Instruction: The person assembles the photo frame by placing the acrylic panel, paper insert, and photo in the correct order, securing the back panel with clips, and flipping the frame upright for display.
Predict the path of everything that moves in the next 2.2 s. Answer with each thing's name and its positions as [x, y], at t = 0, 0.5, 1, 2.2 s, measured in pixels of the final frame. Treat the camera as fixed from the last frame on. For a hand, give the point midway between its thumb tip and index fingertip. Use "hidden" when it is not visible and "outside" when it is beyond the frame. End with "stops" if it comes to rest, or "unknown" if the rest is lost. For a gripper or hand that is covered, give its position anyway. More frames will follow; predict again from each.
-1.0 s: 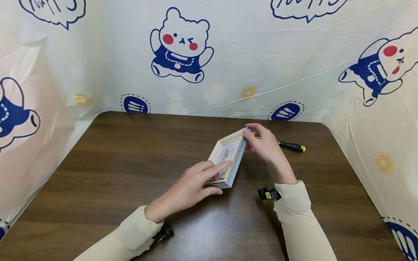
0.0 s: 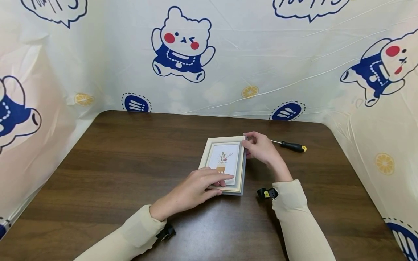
left hand: [222, 185] [210, 175] [201, 170] unknown

